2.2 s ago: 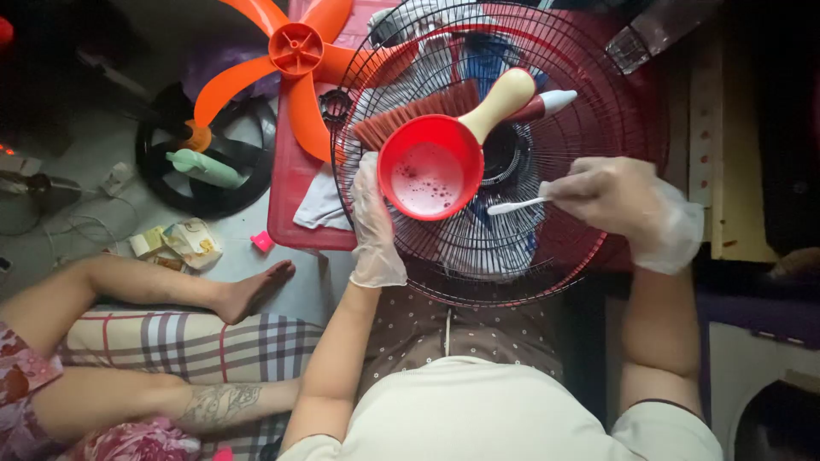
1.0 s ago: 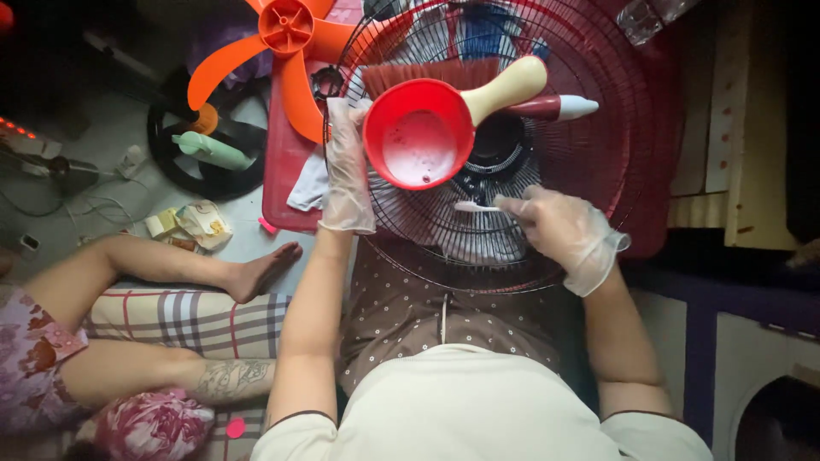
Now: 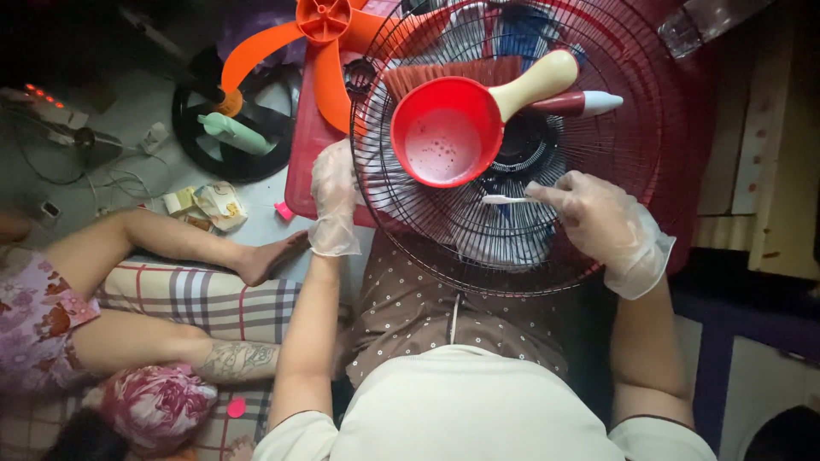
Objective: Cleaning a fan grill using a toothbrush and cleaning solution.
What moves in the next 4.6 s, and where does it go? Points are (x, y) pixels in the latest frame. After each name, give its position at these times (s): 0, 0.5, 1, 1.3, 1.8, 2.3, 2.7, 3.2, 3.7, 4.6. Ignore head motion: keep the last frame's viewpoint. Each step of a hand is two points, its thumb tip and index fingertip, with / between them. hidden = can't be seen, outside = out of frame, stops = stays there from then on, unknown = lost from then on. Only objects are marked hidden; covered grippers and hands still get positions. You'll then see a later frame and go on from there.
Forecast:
white toothbrush: (512, 200) (468, 269) (454, 284) (448, 300) (442, 301) (428, 294) (437, 296) (746, 161) (726, 136) (719, 123)
left hand: (346, 153)/(354, 144) (339, 144)/(345, 133) (350, 153)/(352, 132) (351, 155)/(355, 139) (352, 151)/(361, 147) (360, 157)/(368, 171) (356, 166)/(363, 170) (349, 159)/(356, 142) (342, 181)/(352, 175) (328, 156)/(347, 128)
right hand: (570, 216)/(531, 195) (497, 288)/(489, 265) (489, 299)/(476, 278) (485, 290)/(484, 283) (482, 278)/(488, 287) (461, 282)/(481, 288) (477, 284)/(461, 279) (702, 175)/(704, 170) (676, 173)/(695, 142) (696, 159)/(700, 131)

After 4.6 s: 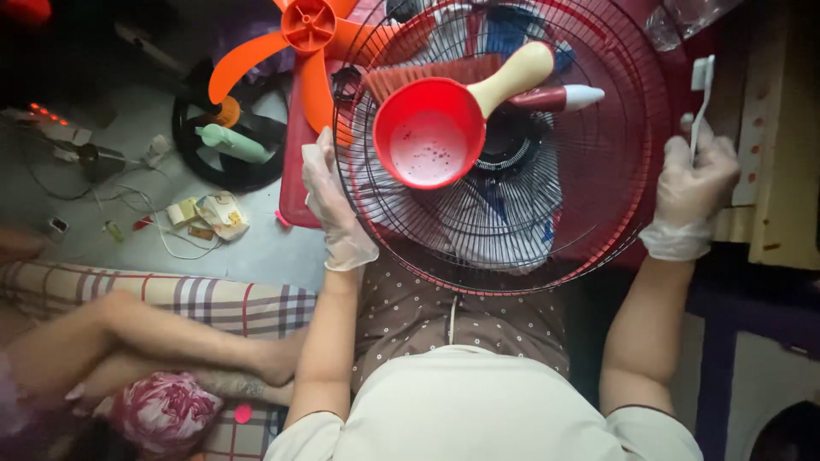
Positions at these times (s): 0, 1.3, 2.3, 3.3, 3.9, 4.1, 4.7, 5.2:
white toothbrush: (701, 109) (442, 101) (494, 195) (483, 209) (492, 186) (490, 193) (492, 179) (493, 188)
left hand: (311, 162)/(330, 133) (359, 160)/(336, 129) (344, 169)/(354, 163) (338, 173)/(345, 175) (361, 172)/(352, 149) (359, 151)/(334, 123) (343, 122)/(329, 128) (349, 120)/(332, 137)
right hand: (681, 146)/(683, 118) (486, 105)/(484, 92) (540, 208)/(508, 197) (525, 220)/(497, 211) (535, 206)/(513, 195) (529, 214)/(508, 197) (532, 206)/(507, 186) (525, 213)/(509, 199)

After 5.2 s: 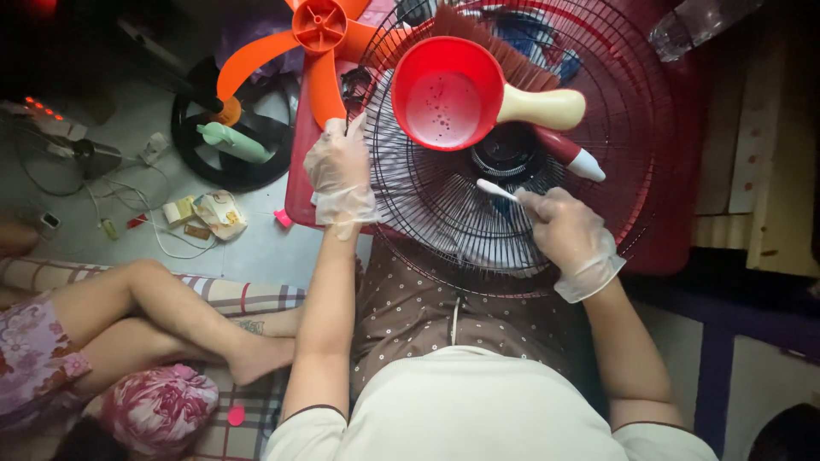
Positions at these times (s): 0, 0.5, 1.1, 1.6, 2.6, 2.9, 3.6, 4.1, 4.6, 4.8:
white toothbrush: (505, 193) (496, 194) (497, 206) (512, 116) (477, 174) (495, 202) (487, 199) (493, 202) (498, 194) (499, 195)
left hand: (366, 118)/(348, 134) (363, 148)/(349, 125) (375, 146)/(367, 142) (373, 143)/(357, 120) (384, 145)/(363, 110) (384, 155)/(358, 124) (371, 156)/(346, 135) stops
right hand: (536, 219)/(520, 204) (531, 224)/(509, 203) (540, 231)/(509, 210) (555, 148)/(527, 121) (515, 184)/(495, 174) (541, 211)/(514, 203) (525, 210)/(502, 200) (532, 210)/(514, 203) (529, 203)/(522, 195) (534, 203)/(520, 192)

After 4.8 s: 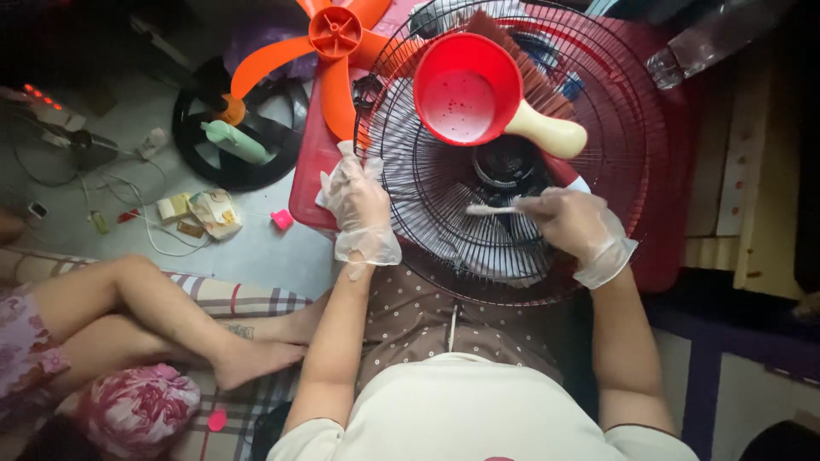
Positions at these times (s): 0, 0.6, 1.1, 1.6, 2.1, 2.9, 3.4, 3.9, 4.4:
white toothbrush: (497, 210) (476, 152) (471, 75) (490, 170) (494, 221) (496, 225) (500, 234) (508, 218) (500, 229)
right hand: (531, 219)/(518, 209) (535, 178)/(502, 148) (517, 78)/(506, 64) (533, 176)/(520, 174) (534, 231)/(517, 221) (536, 239)/(524, 231) (536, 245)/(528, 234) (551, 229)/(534, 219) (539, 240)/(529, 229)

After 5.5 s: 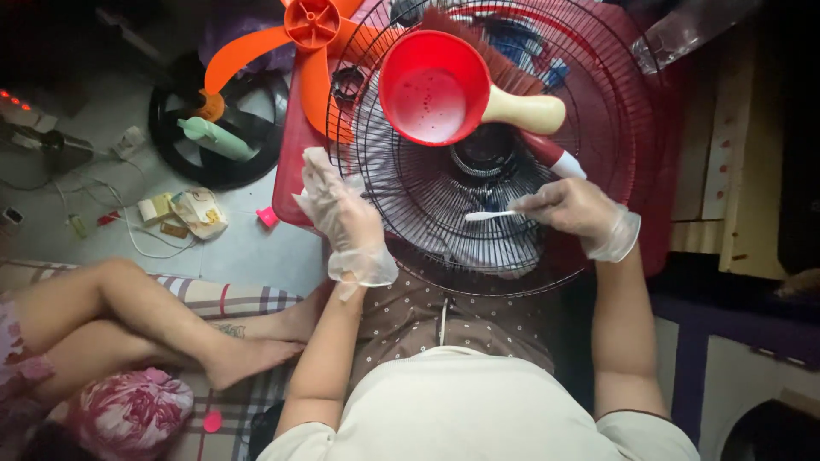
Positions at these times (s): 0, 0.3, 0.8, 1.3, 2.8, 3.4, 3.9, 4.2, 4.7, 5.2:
white toothbrush: (495, 214) (502, 213) (483, 217) (468, 215) (482, 199) (504, 224) (480, 163) (458, 107) (492, 218) (490, 219)
black wire fan grill: (484, 142) (484, 146) (488, 139) (491, 140) (493, 138) (485, 147) (509, 146) (508, 144) (493, 144) (488, 148)
red dipper with cream handle: (436, 88) (436, 88) (436, 88) (436, 88) (436, 88) (425, 118) (440, 124) stops
brown-bristled brush with red and white handle: (501, 68) (501, 68) (501, 68) (501, 68) (501, 68) (481, 82) stops
left hand: (349, 184)/(314, 151) (369, 200)/(327, 175) (349, 159)/(325, 120) (352, 131)/(337, 89) (374, 138)/(362, 83) (399, 195)/(347, 158) (518, 289)/(488, 238) (522, 306)/(496, 239) (456, 273)/(466, 246) (482, 269)/(468, 254)
right hand: (521, 216)/(514, 202) (530, 213)/(522, 202) (521, 236)/(502, 222) (501, 246)/(498, 230) (505, 206)/(519, 220) (537, 221)/(520, 214) (474, 111)/(478, 113) (507, 109)/(506, 114) (525, 219)/(517, 207) (526, 220)/(518, 211)

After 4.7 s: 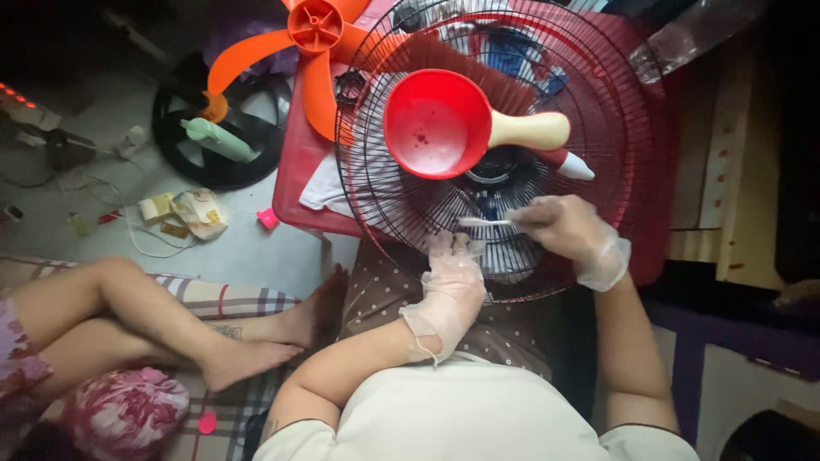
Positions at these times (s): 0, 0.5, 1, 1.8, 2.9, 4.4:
white toothbrush: (488, 223) (486, 224) (490, 241) (505, 220) (505, 204) (497, 228)
red dipper with cream handle: (438, 123) (438, 123) (438, 123) (438, 123) (438, 123) (448, 150)
left hand: (451, 277)/(461, 250) (476, 274)/(463, 258) (470, 282)/(463, 271) (478, 278)/(468, 262) (480, 271)/(467, 251) (503, 287)/(488, 266)
right hand: (520, 225)/(513, 213) (521, 226)/(513, 217) (529, 238)/(519, 233) (535, 237)/(530, 227) (531, 217)/(525, 210) (528, 231)/(519, 220)

